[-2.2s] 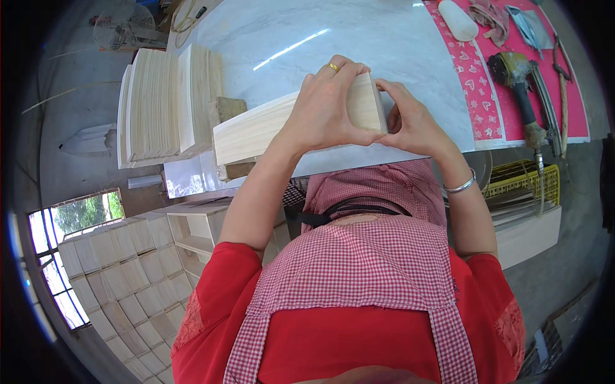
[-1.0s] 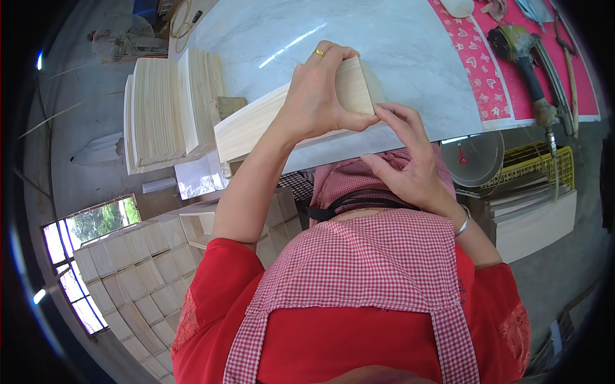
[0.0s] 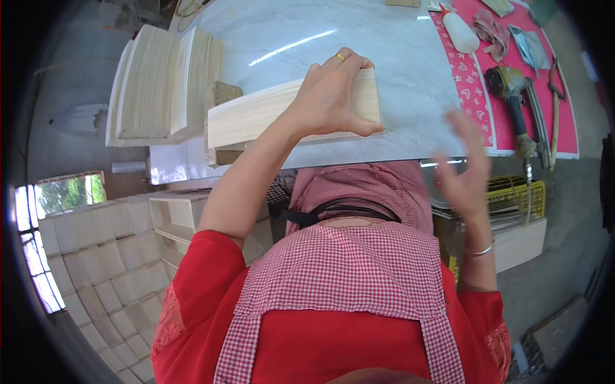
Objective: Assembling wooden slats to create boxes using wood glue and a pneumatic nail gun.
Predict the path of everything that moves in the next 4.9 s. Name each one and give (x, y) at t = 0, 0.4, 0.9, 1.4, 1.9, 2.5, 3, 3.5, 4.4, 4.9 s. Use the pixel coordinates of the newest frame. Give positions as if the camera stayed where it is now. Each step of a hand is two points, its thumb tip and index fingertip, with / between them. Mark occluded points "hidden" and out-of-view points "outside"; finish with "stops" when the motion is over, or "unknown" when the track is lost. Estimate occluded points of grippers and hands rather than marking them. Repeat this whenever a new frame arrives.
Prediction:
rectangular wooden box frame: (293, 113) (296, 115) (300, 105) (302, 106) (301, 107) (300, 107) (300, 109) (310, 105) (355, 107) (369, 108)
pneumatic nail gun: (514, 104) (515, 93) (498, 96) (458, 103) (445, 97) (436, 45) (439, 35) (516, 79) (482, 49) (400, 39)
left hand: (372, 126)/(366, 67) (387, 124)/(378, 65) (386, 121)/(379, 67) (390, 120)/(381, 71) (392, 118)/(379, 69) (394, 122)/(374, 74) (394, 122)/(374, 72) (326, 143)/(307, 124) (298, 79)/(316, 76) (328, 68)/(332, 80)
right hand: (433, 154)/(452, 114) (513, 119)/(528, 100) (503, 121)/(511, 116) (464, 137)/(465, 99) (452, 131)/(457, 94) (445, 67)/(440, 42) (455, 69)/(466, 50) (515, 107)/(519, 67) (494, 96)/(491, 45) (416, 80)/(400, 33)

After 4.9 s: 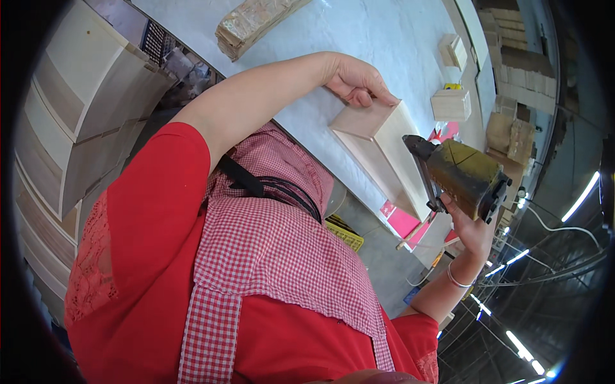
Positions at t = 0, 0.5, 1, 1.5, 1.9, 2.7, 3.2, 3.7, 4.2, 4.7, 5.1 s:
rectangular wooden box frame: (384, 154) (383, 155) (388, 153) (388, 156) (389, 156) (392, 156) (389, 161) (386, 162) (391, 149) (364, 115) (358, 118)
pneumatic nail gun: (456, 178) (449, 158) (453, 157) (455, 158) (464, 143) (462, 140) (444, 173) (441, 173) (481, 193) (421, 199) (415, 197)
left hand: (396, 102)/(385, 107) (395, 105)/(383, 107) (363, 151)/(395, 100) (363, 152)/(395, 104) (363, 153)/(395, 105) (361, 156)/(392, 101) (358, 123)/(384, 96) (357, 121)/(381, 95) (354, 105)/(371, 77) (329, 54)/(314, 46) (339, 45)/(306, 56)
right hand: (442, 198)/(461, 178) (437, 183)/(453, 162) (439, 181)/(453, 162) (438, 181)/(451, 163) (453, 162)/(464, 149) (445, 163)/(459, 143) (429, 201)/(446, 174) (427, 200)/(443, 173) (466, 201)/(475, 199) (408, 212)/(424, 207) (403, 204)/(418, 206)

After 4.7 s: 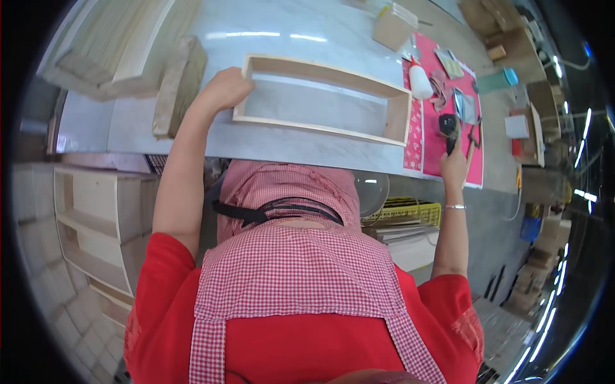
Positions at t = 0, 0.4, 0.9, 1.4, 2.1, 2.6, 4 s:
rectangular wooden box frame: (325, 99) (323, 104) (328, 100) (325, 108) (334, 113) stops
pneumatic nail gun: (450, 132) (440, 133) (442, 145) stops
left hand: (248, 84)/(241, 85) (245, 73)/(243, 96) (223, 100)/(239, 96) (231, 80)/(221, 72) (400, 191)/(395, 200) (388, 191)/(379, 190) (365, 210)/(364, 196)
right hand: (446, 152)/(459, 136) (434, 148)/(449, 140) (417, 151)/(405, 143) (406, 104)/(394, 111) (395, 207)/(396, 206) (380, 198)/(376, 198) (363, 201)/(362, 203)

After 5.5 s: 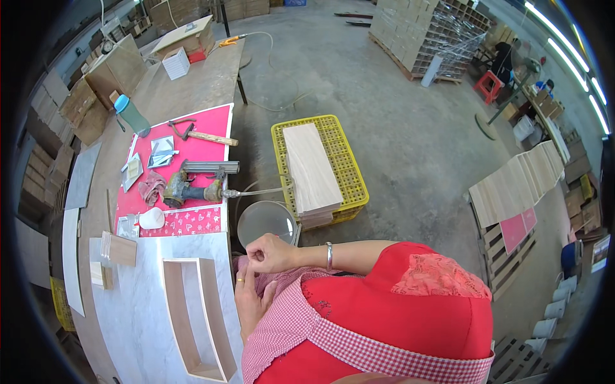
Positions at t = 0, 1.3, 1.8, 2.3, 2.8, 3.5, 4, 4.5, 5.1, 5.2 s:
left hand: (274, 281)/(253, 264) (268, 296)/(237, 278) (268, 292)/(242, 272) (273, 284)/(252, 262) (274, 284)/(249, 261) (275, 285)/(250, 264) (281, 284)/(258, 260) (274, 282)/(258, 263) (253, 289)/(250, 284) (251, 292)/(247, 286)
right hand: (251, 264)/(259, 261) (240, 282)/(247, 277) (245, 275)/(252, 271) (254, 264)/(262, 260) (249, 259)/(255, 256) (253, 260)/(258, 259) (260, 260)/(265, 257) (258, 256)/(263, 254) (220, 200)/(216, 195) (199, 199)/(194, 191)

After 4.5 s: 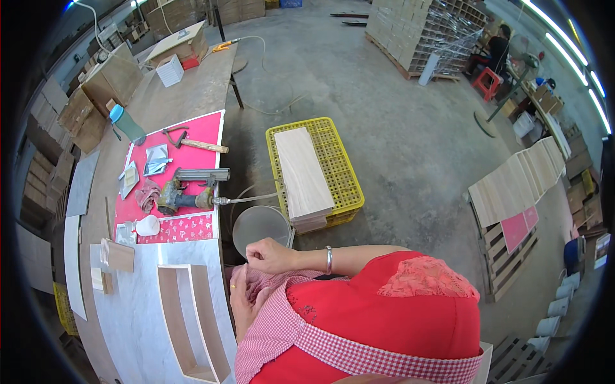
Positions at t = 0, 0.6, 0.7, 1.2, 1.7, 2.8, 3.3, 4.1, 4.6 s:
white glue bottle with red nozzle: (147, 227) (147, 227) (147, 227) (149, 223) (141, 239) (188, 347) (164, 314) (185, 330) (193, 350)
left hand: (265, 288)/(248, 269) (244, 295)/(241, 290) (242, 297)/(238, 292) (224, 321)/(230, 321) (218, 316)/(226, 319) (227, 323)/(236, 324) (226, 369)/(222, 378) (228, 366)/(224, 374) (232, 363)/(227, 372)
right hand: (249, 262)/(254, 261) (211, 209)/(206, 204) (191, 208)/(185, 200) (152, 233)/(151, 215) (133, 236)/(127, 216) (182, 350)/(164, 340) (154, 319)/(149, 305) (176, 335)/(167, 320) (189, 355)/(168, 343)

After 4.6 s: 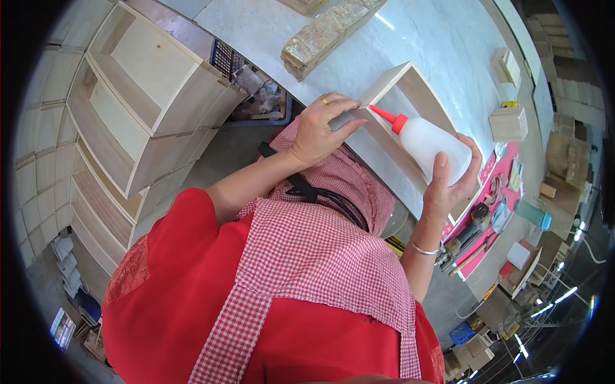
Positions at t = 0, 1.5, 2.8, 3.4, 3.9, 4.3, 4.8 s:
white glue bottle with red nozzle: (430, 147) (461, 113) (490, 215) (489, 228) (478, 247) (469, 253) (424, 161)
left hand: (358, 121)/(357, 103) (354, 121)/(353, 104) (343, 114)/(341, 98) (338, 108)/(335, 94) (339, 107)/(334, 93) (339, 106)/(336, 91) (351, 113)/(350, 99)
right hand: (440, 151)/(463, 137) (464, 112)/(483, 112) (494, 214)/(502, 217) (492, 226)/(500, 230) (482, 246)/(489, 246) (475, 253)/(482, 253) (426, 158)/(443, 152)

